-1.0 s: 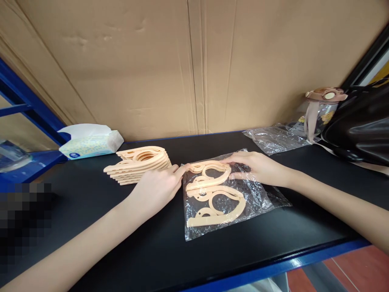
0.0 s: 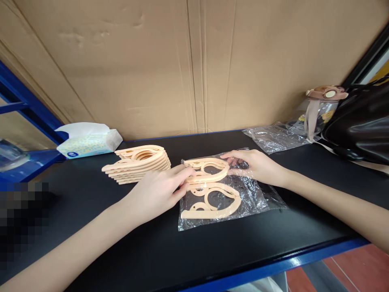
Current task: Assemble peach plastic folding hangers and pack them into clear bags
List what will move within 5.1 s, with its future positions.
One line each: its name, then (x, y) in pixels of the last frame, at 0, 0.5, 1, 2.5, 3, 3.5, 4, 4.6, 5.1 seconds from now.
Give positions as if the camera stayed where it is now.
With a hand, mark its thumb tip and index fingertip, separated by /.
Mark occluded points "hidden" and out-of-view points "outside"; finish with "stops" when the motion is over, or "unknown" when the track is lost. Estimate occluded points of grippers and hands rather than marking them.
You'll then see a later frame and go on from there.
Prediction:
clear plastic bag with hangers: (226, 191) (226, 192) (225, 191) (234, 199) (234, 199) (234, 199) (234, 199) (232, 186) (227, 187)
peach folding hanger: (137, 156) (137, 156) (137, 156) (211, 187) (215, 173) (218, 175) (257, 138) (266, 167) (233, 187)
left hand: (185, 182)/(189, 181) (176, 185)/(177, 187) (175, 164)/(176, 155) (209, 202)/(208, 165) (199, 190)/(198, 152) (201, 190)/(200, 158) (200, 206)/(209, 158) (204, 210)/(213, 178) (207, 212)/(210, 174)
right hand: (227, 174)/(220, 159) (226, 175)/(219, 158) (229, 172)/(220, 152) (231, 187)/(236, 190) (233, 172)/(226, 175) (232, 199)/(221, 155) (254, 158)/(247, 117) (276, 177)/(246, 141) (250, 200)/(224, 147)

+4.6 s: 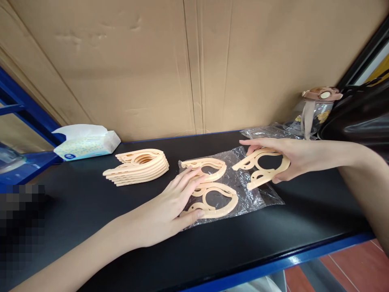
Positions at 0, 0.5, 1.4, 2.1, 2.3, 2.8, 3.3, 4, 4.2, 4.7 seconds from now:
clear plastic bag with hangers: (228, 187) (224, 188) (220, 192) (219, 193) (220, 193) (220, 192) (219, 191) (220, 189) (220, 188) (223, 185)
peach folding hanger: (261, 168) (230, 187) (212, 201) (210, 202) (209, 202) (209, 201) (209, 201) (209, 200) (208, 199) (207, 193)
left hand: (201, 210)/(210, 178) (204, 213)/(207, 175) (181, 215)/(172, 218) (178, 217)/(166, 217) (177, 227)/(170, 217) (179, 224)/(170, 218) (172, 208)/(163, 212) (188, 222)/(168, 219) (186, 221)/(167, 218) (184, 215)/(169, 211)
right hand: (272, 177)/(242, 142) (247, 200)/(221, 148) (239, 200)/(213, 159) (237, 210)/(210, 164) (236, 209)/(210, 163) (235, 209)/(209, 163) (235, 191)/(216, 152) (238, 207)/(242, 196) (235, 205)/(242, 196) (231, 183)/(227, 180)

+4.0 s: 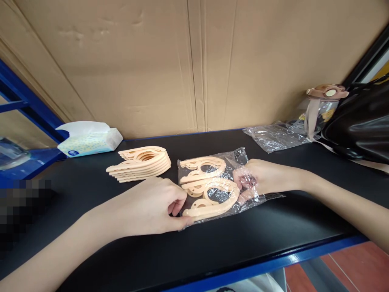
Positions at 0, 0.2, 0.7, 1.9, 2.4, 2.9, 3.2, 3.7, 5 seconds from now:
peach folding hanger: (211, 197) (210, 196) (209, 190) (208, 190) (208, 189) (208, 189) (207, 189) (206, 190) (206, 201)
peach folding hanger: (139, 156) (139, 156) (139, 156) (139, 156) (139, 156) (139, 156) (139, 156) (139, 156) (143, 149)
left hand: (190, 218)/(170, 216) (188, 218)/(169, 214) (186, 212)/(171, 207) (182, 206)/(171, 207) (188, 208)/(196, 186) (189, 210)/(209, 183) (188, 212)/(208, 182) (186, 219)/(205, 183) (149, 158)/(143, 138)
right hand: (240, 204)/(244, 194) (236, 203)/(244, 193) (233, 181)/(229, 178) (236, 195)/(233, 185) (238, 171)/(240, 176) (235, 163)/(246, 154) (235, 163)/(243, 158) (235, 163)/(242, 159) (235, 156)/(237, 156)

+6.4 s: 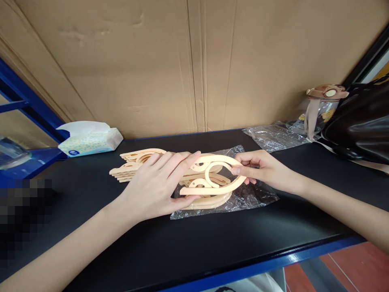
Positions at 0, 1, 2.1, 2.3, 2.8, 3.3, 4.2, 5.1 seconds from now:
peach folding hanger: (212, 174) (213, 175) (216, 176) (216, 176) (217, 175) (218, 181) (220, 186) (220, 188)
left hand: (196, 190)/(198, 154) (198, 194)/(197, 156) (197, 191)/(201, 157) (197, 190)/(200, 157) (200, 191)/(202, 159) (205, 198)/(204, 163) (196, 188)/(206, 171) (200, 181)/(204, 168)
right hand: (230, 171)/(239, 180) (230, 171)/(240, 179) (231, 172)/(243, 179) (231, 171)/(243, 179) (228, 198)/(217, 159) (227, 198)/(215, 179) (231, 204)/(216, 178) (231, 205)/(215, 180)

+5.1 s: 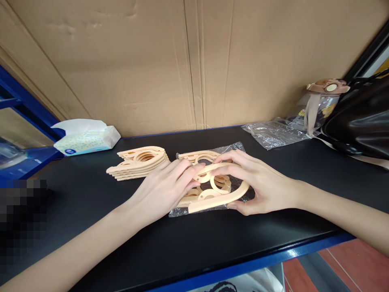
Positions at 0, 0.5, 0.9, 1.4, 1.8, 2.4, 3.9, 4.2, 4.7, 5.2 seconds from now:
peach folding hanger: (218, 186) (218, 182) (217, 181) (219, 177) (253, 143) (248, 162) (213, 171) (210, 171) (204, 173) (200, 171)
left hand: (198, 179)/(202, 166) (209, 212)/(203, 165) (201, 199)/(202, 163) (203, 197)/(201, 159) (197, 187)/(193, 155) (173, 177)/(190, 171) (197, 186)/(196, 162) (197, 186)/(196, 163) (197, 185)/(197, 164) (197, 185)/(203, 164)
right hand: (229, 203)/(213, 178) (228, 199)/(213, 175) (225, 203)/(212, 170) (226, 194)/(213, 161) (258, 153)/(247, 127) (254, 176)/(239, 149) (232, 182)/(217, 151) (231, 185)/(217, 153) (225, 185)/(214, 155) (221, 180)/(214, 154)

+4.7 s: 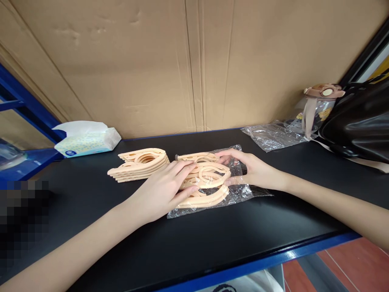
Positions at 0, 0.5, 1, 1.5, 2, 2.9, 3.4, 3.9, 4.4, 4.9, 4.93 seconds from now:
clear plastic bag with hangers: (215, 182) (214, 182) (225, 178) (235, 181) (237, 181) (226, 178) (220, 178) stops
peach folding hanger: (205, 174) (201, 173) (206, 171) (213, 171) (212, 170) (213, 170) (209, 170) stops
left hand: (198, 186)/(198, 165) (198, 186)/(204, 166) (219, 204)/(228, 180) (241, 216)/(248, 189) (251, 191)/(245, 171) (233, 199)/(230, 179) (233, 197)/(246, 189) (234, 200)/(236, 200) (238, 202)/(237, 197) (232, 201)/(233, 177) (232, 202)/(234, 177)
right hand: (225, 186)/(214, 157) (221, 182)/(214, 156) (239, 155)/(236, 140) (243, 151)/(236, 134) (245, 149)/(236, 138) (232, 173)/(221, 157) (223, 168)/(217, 162) (221, 169)/(214, 161) (225, 167)/(212, 156) (225, 165)/(216, 148) (225, 165)/(216, 148)

